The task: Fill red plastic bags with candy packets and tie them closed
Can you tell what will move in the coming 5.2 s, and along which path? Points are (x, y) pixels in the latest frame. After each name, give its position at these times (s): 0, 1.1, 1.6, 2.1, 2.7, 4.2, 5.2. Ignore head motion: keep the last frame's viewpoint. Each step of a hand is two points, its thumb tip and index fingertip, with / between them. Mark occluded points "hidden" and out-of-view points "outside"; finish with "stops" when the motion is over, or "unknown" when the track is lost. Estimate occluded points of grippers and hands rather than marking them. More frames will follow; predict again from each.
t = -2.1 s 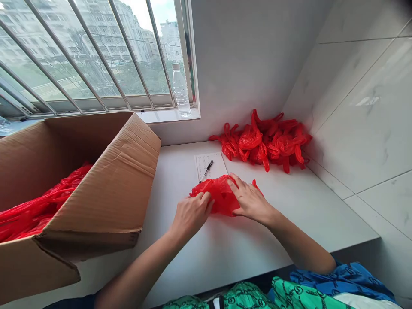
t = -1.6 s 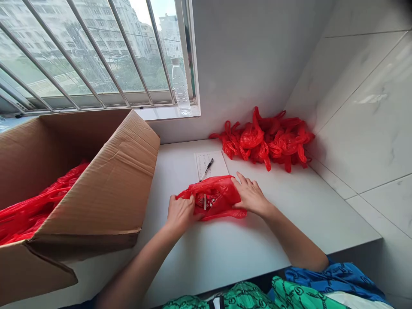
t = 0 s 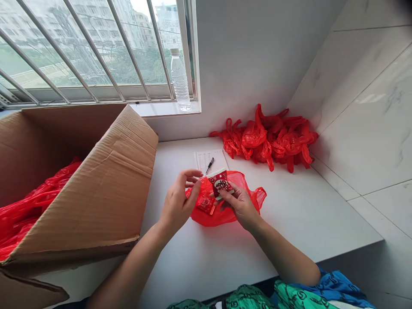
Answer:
red plastic bag: (222, 204) (222, 204) (213, 199) (212, 200) (221, 204) (223, 201) (223, 201)
dark red and white candy packet: (220, 185) (218, 200) (220, 198) (226, 202) hidden hidden hidden
large red patterned candy packet: (206, 203) (206, 203) (206, 203) (209, 208) (208, 186) (216, 209) (216, 209)
left hand: (200, 183)/(202, 177) (211, 194)/(203, 208) (202, 203)/(203, 205) (204, 211)/(207, 205) (210, 186)/(207, 184) (198, 206)/(203, 195) (206, 208)/(204, 196)
right hand: (221, 191)/(214, 188) (227, 187)/(229, 196) (227, 192)/(227, 191) (229, 192)/(234, 196) (230, 187)/(222, 189) (233, 199)/(224, 195) (233, 191)/(228, 193)

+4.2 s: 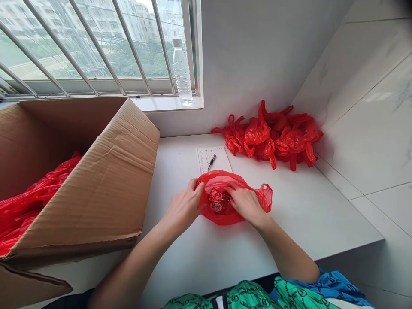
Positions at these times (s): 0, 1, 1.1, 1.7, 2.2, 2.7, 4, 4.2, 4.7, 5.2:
red plastic bag: (224, 198) (225, 198) (225, 199) (226, 200) (231, 201) (233, 201) (225, 187) (217, 188) (217, 189) (218, 193)
left hand: (200, 203)/(204, 191) (207, 204)/(206, 193) (208, 205)/(207, 192) (208, 204)/(207, 193) (209, 205)/(207, 193) (208, 205)/(210, 190) (159, 143)/(153, 133) (150, 142)/(145, 136) (206, 165)/(202, 145) (207, 159)/(212, 149)
right hand: (235, 196)/(225, 192) (235, 189)/(229, 190) (236, 195)/(233, 197) (243, 201)/(237, 200) (245, 201)/(242, 202) (251, 204)/(246, 206) (307, 126)/(277, 127) (288, 120)/(260, 116) (208, 163)/(196, 152) (220, 163)/(211, 152)

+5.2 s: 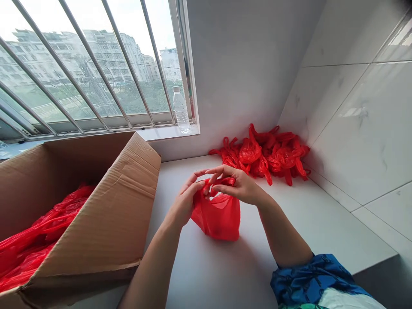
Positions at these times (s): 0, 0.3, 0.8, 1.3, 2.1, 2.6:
red plastic bag: (218, 213) (212, 216) (209, 219) (218, 215) (216, 226) (215, 226)
left hand: (205, 181)/(210, 172) (202, 178)/(215, 178) (186, 180)/(187, 175) (207, 212)/(202, 197) (215, 225)/(210, 205) (215, 225)/(211, 206)
right hand: (216, 185)/(208, 175) (214, 186)/(218, 183) (243, 231)/(259, 239) (230, 225)/(228, 190) (214, 231)/(212, 202) (212, 233)/(211, 204)

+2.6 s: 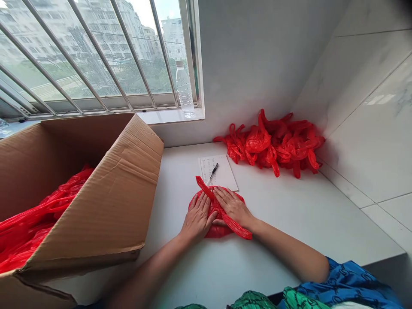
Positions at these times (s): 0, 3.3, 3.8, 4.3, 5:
red plastic bag: (216, 213) hidden hidden (87, 163) (87, 163)

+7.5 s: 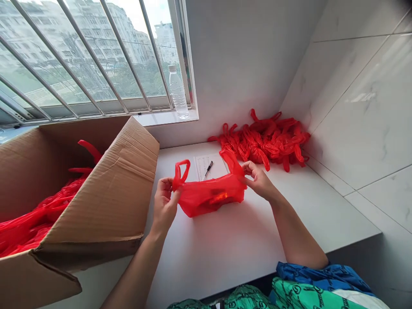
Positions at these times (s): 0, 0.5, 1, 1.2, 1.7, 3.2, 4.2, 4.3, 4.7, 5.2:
red plastic bag: (210, 194) (208, 196) (217, 206) (230, 188) (219, 203) (214, 197) (212, 200) (213, 199) (213, 201) (212, 203)
small black candy packet: hidden hidden hidden hidden hidden (197, 188) (215, 192) (215, 195) (219, 190) (217, 191)
red candy packet with round emblem: hidden hidden hidden hidden (210, 205) (210, 205) (210, 205) (209, 203) (205, 197) (198, 188)
left hand: (182, 185)/(177, 180) (184, 197)/(190, 188) (182, 209)/(186, 196) (227, 226)/(236, 222) (206, 215)/(197, 205) (200, 197)/(193, 176) (205, 200)/(206, 199) (209, 204)/(207, 198) (207, 208)/(205, 203) (195, 188)/(196, 188)
right hand: (238, 176)/(239, 171) (210, 210)/(205, 210) (234, 221)/(222, 188) (225, 208)/(215, 191) (232, 210)/(224, 195) (218, 189)/(218, 185) (221, 191)/(221, 190) (221, 193)/(220, 193) (224, 189)/(223, 188) (223, 189)/(221, 188)

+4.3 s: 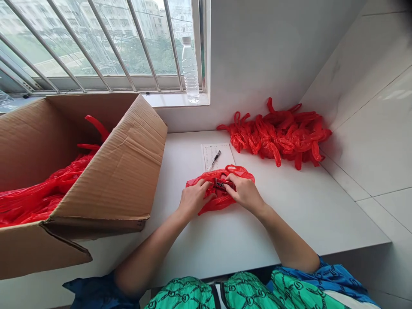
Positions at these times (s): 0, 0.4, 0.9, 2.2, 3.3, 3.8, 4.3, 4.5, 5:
red candy packet with round emblem: (213, 192) (210, 186) (204, 176) (217, 188) (217, 197) (211, 192) (211, 192) hidden hidden
small red and white candy packet: hidden hidden hidden hidden hidden (227, 188) (226, 185) (221, 184) (213, 191)
left hand: (213, 193)/(211, 187) (211, 196)/(209, 192) (201, 175)/(202, 176) (212, 185)/(209, 194) (216, 198)/(214, 192) (211, 194)/(201, 199) (207, 187)/(201, 188) (217, 192)/(215, 187) (210, 184)/(206, 193)
right hand: (226, 184)/(226, 184) (230, 180)/(229, 179) (229, 180)/(227, 178) (220, 186)/(212, 179) (238, 194)/(231, 185) (228, 194)/(229, 181) (225, 188)/(224, 184) (219, 189)/(224, 181) (217, 191)/(217, 197)

